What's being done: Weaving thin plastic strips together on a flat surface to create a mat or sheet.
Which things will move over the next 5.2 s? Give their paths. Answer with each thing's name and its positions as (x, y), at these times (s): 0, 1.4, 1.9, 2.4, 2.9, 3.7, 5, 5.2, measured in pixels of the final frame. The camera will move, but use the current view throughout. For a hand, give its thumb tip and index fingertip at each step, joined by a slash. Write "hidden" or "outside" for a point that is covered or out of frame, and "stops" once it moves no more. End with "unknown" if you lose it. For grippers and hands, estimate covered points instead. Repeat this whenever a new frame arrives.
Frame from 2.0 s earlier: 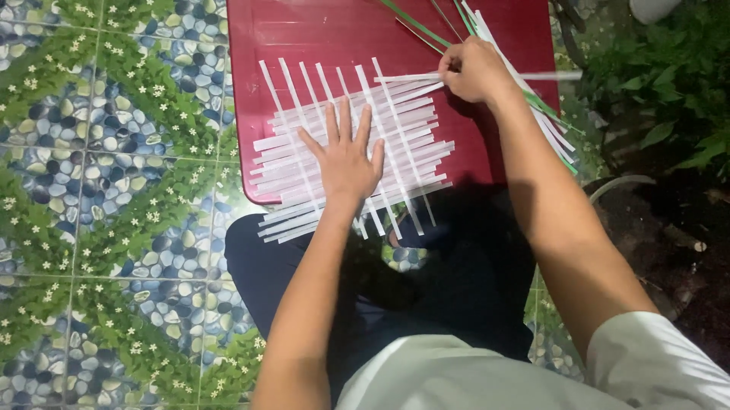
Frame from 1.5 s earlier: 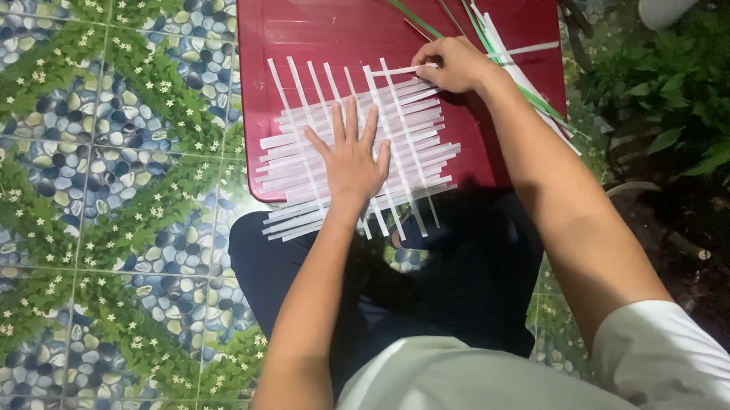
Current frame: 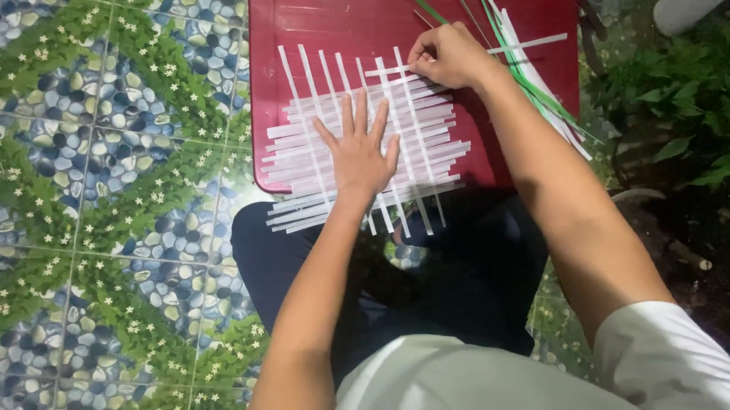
white plastic strip: (467, 55) (446, 60) (445, 70) (443, 71) (441, 71) (431, 74) (415, 74) (410, 73)
right hand: (410, 63)/(413, 71) (369, 80)/(355, 58) (364, 67)/(356, 60) (361, 60)/(357, 54) (375, 64)/(375, 64) (384, 76)/(364, 68) (335, 76)/(338, 55) (330, 76)/(340, 54)

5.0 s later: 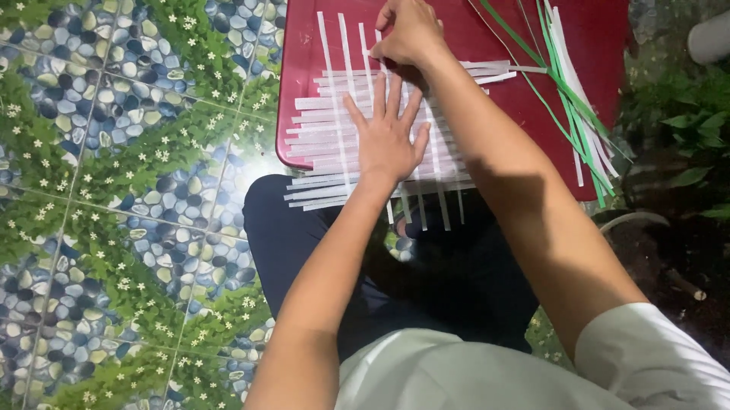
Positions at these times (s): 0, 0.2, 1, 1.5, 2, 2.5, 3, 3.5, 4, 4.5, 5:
white plastic strip: (457, 63) (452, 61) (451, 57) (450, 54) (441, 50) (437, 50) (435, 53) (434, 52) (427, 50) (421, 46) (413, 44)
left hand: (428, 125)/(418, 87) (428, 125)/(419, 86) (380, 40)/outside (375, 95)/(345, 58) (373, 96)/(342, 60) (374, 97)/(342, 60) (372, 96)/(343, 60) (373, 96)/(343, 60) (371, 95)/(341, 59) (358, 98)/(315, 71) (359, 99)/(313, 75)
right hand: (374, 53)/(381, 31) (369, 52)/(383, 30) (385, 47)/(388, 60) (373, 54)/(372, 58) (376, 57)/(371, 69) (373, 66)/(368, 64) (370, 53)/(366, 64) (354, 56)/(355, 55) (341, 47)/(345, 50) (334, 50)/(336, 58) (333, 54)/(332, 51)

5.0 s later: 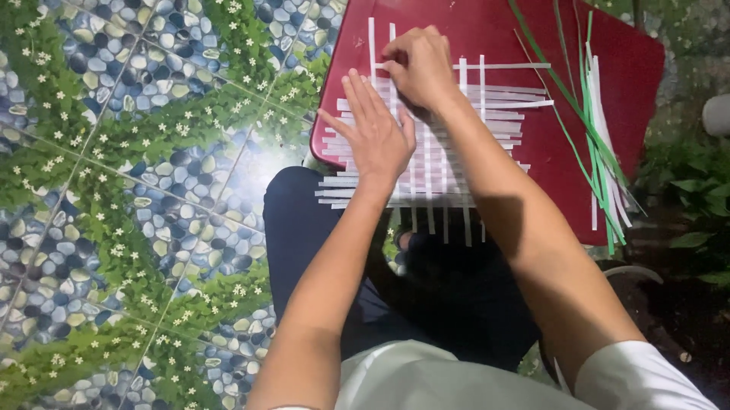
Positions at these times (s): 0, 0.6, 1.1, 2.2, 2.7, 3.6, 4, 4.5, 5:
white plastic strip: (462, 66) (466, 57) (456, 66) (447, 68) (439, 77) (450, 80) (448, 81) (451, 78) (442, 78)
left hand: (401, 109)/(362, 78) (410, 105)/(388, 61) (407, 116)/(389, 72) (413, 113)/(397, 72) (408, 115)/(393, 75) (412, 106)/(391, 69) (414, 104)/(395, 68) (409, 107)/(392, 69) (418, 130)/(399, 97)
right hand: (383, 62)/(382, 59) (422, 72)/(416, 67) (426, 80)/(421, 69) (426, 92)/(419, 74) (427, 93)/(436, 73) (455, 96)/(439, 79) (456, 92)/(439, 78) (447, 90)/(433, 78) (444, 90)/(427, 82)

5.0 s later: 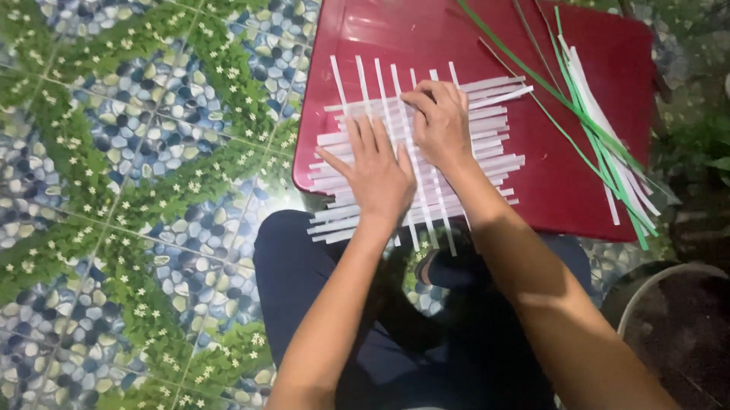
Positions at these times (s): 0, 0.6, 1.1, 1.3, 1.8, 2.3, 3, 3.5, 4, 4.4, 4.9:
left hand: (401, 149)/(375, 119) (366, 147)/(331, 117) (366, 152)/(347, 119) (366, 152)/(347, 118) (364, 153)/(344, 119) (365, 154)/(345, 120) (360, 158)/(345, 121) (359, 157)/(346, 128) (359, 158)/(347, 131) (356, 159)/(340, 126) (357, 160)/(340, 128)
right hand: (422, 106)/(404, 100) (418, 114)/(402, 111) (394, 125)/(368, 111) (396, 125)/(365, 112) (379, 123)/(351, 114) (386, 126)/(362, 120) (387, 123)/(365, 124) (385, 126)/(361, 128) (381, 128)/(361, 131) (381, 133)/(359, 134) (396, 125)/(379, 118)

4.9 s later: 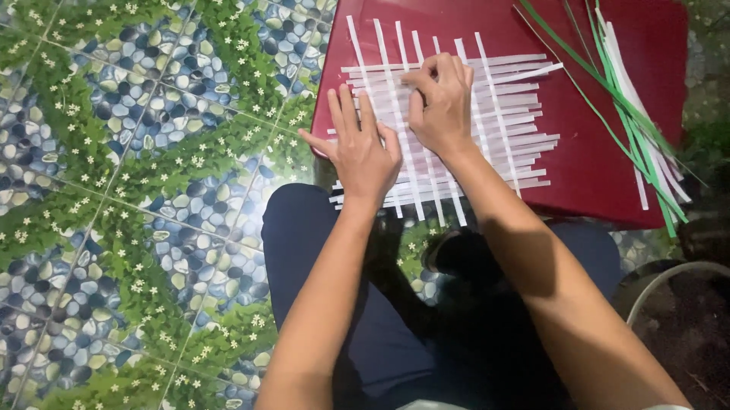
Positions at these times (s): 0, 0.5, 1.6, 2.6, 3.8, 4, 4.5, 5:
woven white strip mat: (436, 130) (436, 130) (478, 114) (486, 111) (515, 120) (516, 119) (510, 128) (510, 128)
white plastic strip: (444, 64) (444, 64) (489, 59) (499, 55) (527, 57) stops
left hand: (379, 128)/(363, 91) (402, 92)/(373, 50) (408, 84)/(391, 53) (418, 81)/(398, 42) (461, 112)/(433, 66) (480, 110)/(459, 59) (475, 112)/(448, 66) (470, 108)/(447, 64)
right hand: (423, 90)/(405, 81) (447, 81)/(441, 60) (453, 82)/(434, 55) (469, 102)/(491, 58) (472, 99)/(495, 60) (483, 91)/(499, 50) (475, 85)/(476, 55) (478, 77)/(473, 58)

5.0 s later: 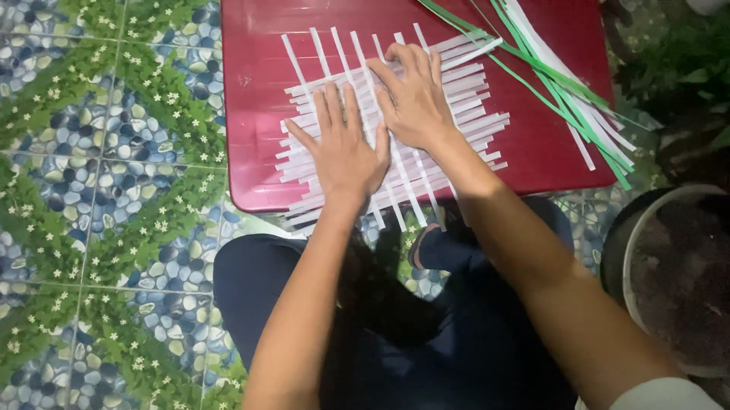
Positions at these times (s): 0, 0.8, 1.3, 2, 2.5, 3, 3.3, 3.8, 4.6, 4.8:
white plastic strip: hidden (563, 69) (566, 40) (519, 76) (537, 76) (537, 48) (514, 63) (488, 70) (477, 76) (477, 76)
left hand: (381, 121)/(347, 82) (375, 129)/(341, 86) (373, 130)/(337, 91) (372, 147)/(344, 102) (369, 149)/(340, 105) stops
right hand: (381, 86)/(370, 69) (539, 51)/(552, 45) (568, 28)/(562, 33) (492, 66)/(486, 64) (516, 66)/(495, 70) (519, 38)/(493, 37) (479, 61)/(462, 62) (460, 62)/(445, 66) (444, 63)/(432, 67) (444, 63)/(431, 66)

